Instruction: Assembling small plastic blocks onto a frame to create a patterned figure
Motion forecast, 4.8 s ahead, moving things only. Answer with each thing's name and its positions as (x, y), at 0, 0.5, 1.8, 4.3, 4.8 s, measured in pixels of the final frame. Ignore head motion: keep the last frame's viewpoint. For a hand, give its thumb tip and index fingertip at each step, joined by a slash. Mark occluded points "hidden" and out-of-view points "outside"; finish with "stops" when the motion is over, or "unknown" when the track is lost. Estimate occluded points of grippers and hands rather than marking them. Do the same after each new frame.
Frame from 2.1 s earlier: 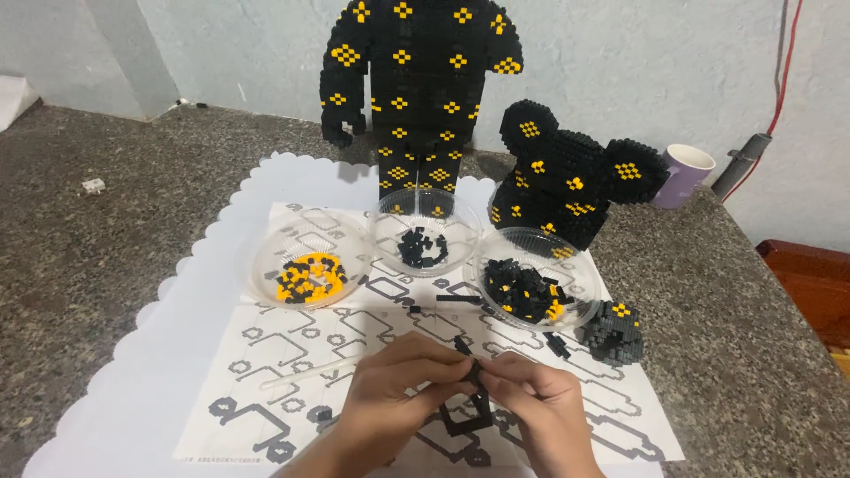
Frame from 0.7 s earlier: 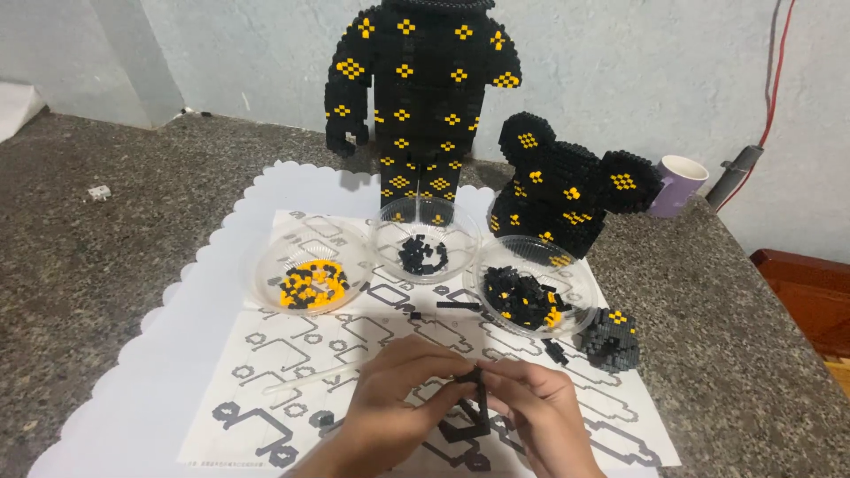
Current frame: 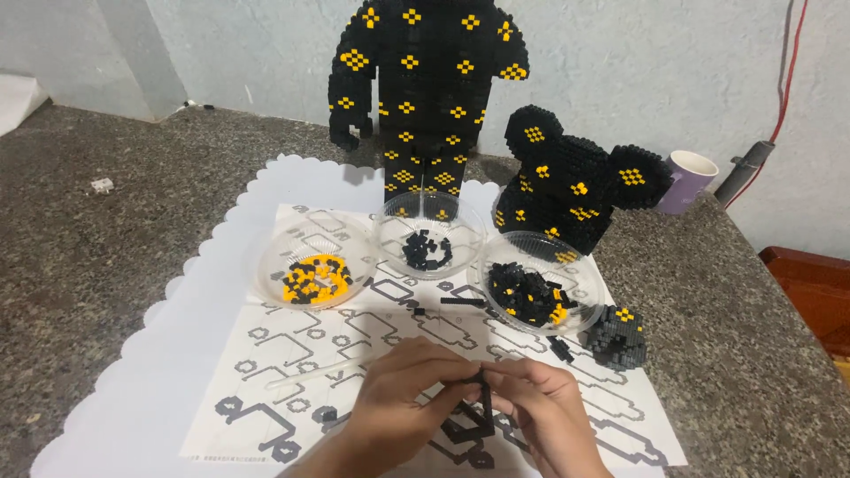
black rectangular block frame: (474, 404) (474, 403) (471, 376) (470, 373) (468, 324)
left hand: (480, 384)/(477, 368) (479, 379)/(479, 366) (467, 367)/(473, 357) (404, 320)/(414, 319) (555, 310)/(565, 310)

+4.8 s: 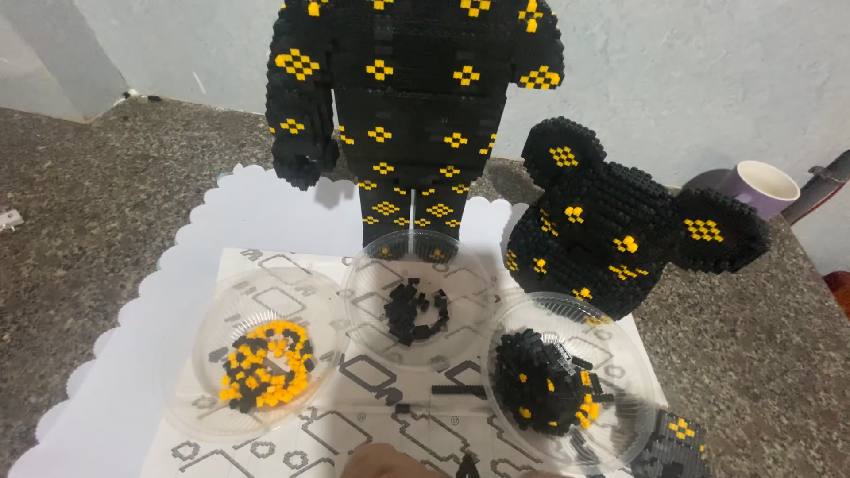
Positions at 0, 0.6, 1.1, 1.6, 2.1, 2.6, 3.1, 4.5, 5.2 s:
black rectangular block frame: (467, 467) (476, 468) (445, 474) (450, 441) (445, 361) (482, 371) (503, 346) (488, 354) (466, 356)
left hand: (598, 469)/(610, 457) (452, 466)/outside (434, 438)/(440, 427) (441, 414)/(448, 414) (461, 316)/(474, 304) (258, 300)/(287, 318) (275, 338)/(290, 336) (280, 300)/(283, 312) (384, 293)/(387, 289)

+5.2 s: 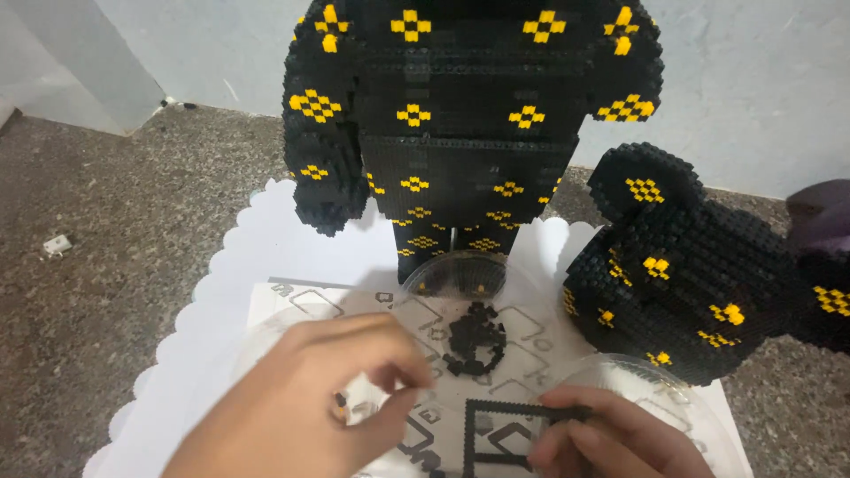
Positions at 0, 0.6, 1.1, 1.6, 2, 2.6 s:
black rectangular block frame: (511, 436) (504, 425) (500, 429) (499, 435) (497, 443) (499, 449)
left hand: (414, 405)/(417, 405) (541, 416)/(552, 401) (559, 425)/(558, 413) (559, 435)/(549, 426) (555, 452)/(540, 451) (556, 462)/(532, 463)
right hand: (581, 438)/(544, 403) (566, 446)/(529, 405) (600, 464)/(541, 396) (558, 461)/(534, 400) (558, 468)/(540, 408) (562, 477)/(538, 421)

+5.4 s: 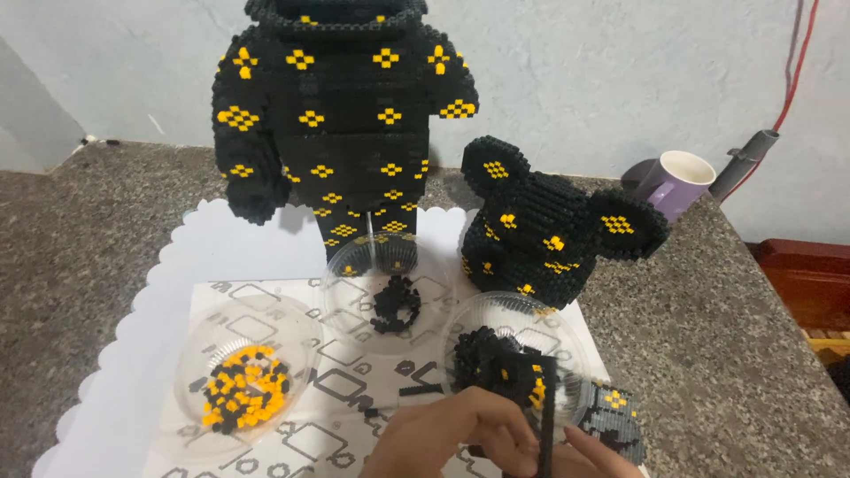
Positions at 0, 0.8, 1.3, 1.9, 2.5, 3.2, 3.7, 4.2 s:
black rectangular block frame: (534, 412) (455, 457) (452, 460) (463, 469) (460, 458) outside outside outside
left hand: outside/(529, 442) outside outside outside outside outside (235, 368)/(252, 359) (246, 400)/(286, 371)

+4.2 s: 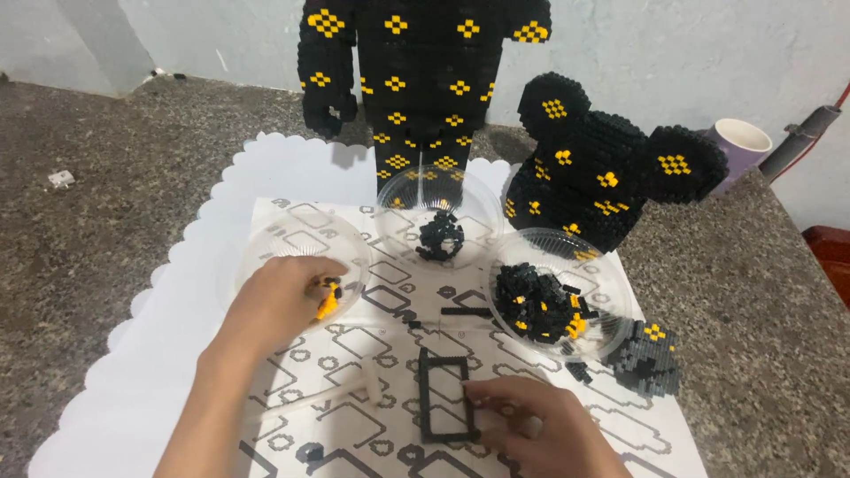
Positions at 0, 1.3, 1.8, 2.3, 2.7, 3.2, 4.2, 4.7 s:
black rectangular block frame: (448, 397) (436, 399) (435, 399) (434, 402) (436, 403) (436, 402) (439, 388) (438, 380)
left hand: (308, 292)/(343, 276) (322, 269)/(331, 269) (292, 279)/(333, 270) (291, 285)/(326, 286) (293, 290)/(341, 282) (362, 302)/(382, 297) (439, 444)/(458, 439) (422, 449)/(466, 412)
right hand: (494, 434)/(470, 395) (448, 452)/(452, 433) (447, 453)/(452, 440) (448, 453)/(454, 442) (448, 457)/(454, 441) (448, 453)/(454, 440) stops

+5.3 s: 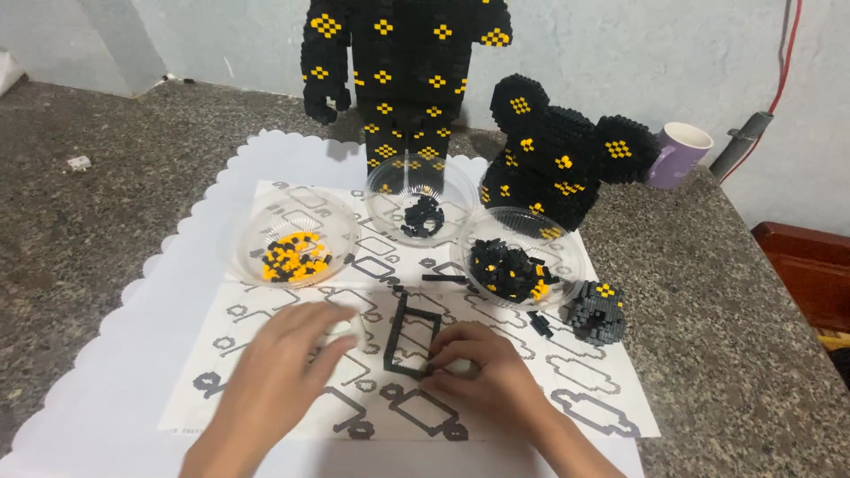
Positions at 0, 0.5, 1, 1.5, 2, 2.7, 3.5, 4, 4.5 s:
black rectangular block frame: (413, 340) (418, 337) (441, 350) stops
small white plastic hammer: (332, 337) (328, 343) (296, 360) (324, 372) (384, 362) (369, 354) (297, 367) stops
left hand: (356, 345)/(358, 317) (317, 356)/(322, 340) (308, 380)/(302, 364) (358, 366)/(369, 355) (382, 388)/(396, 363) (363, 374)/(375, 352) (415, 381)/(426, 370) (411, 375)/(420, 364) (404, 365)/(415, 358)
right hand: (424, 382)/(433, 374) (412, 381)/(427, 370) (414, 392)/(425, 362) (412, 389)/(419, 354) (412, 388)/(418, 355) (410, 391)/(418, 356) (410, 380)/(439, 360) (410, 380)/(436, 358) (411, 388)/(429, 360)

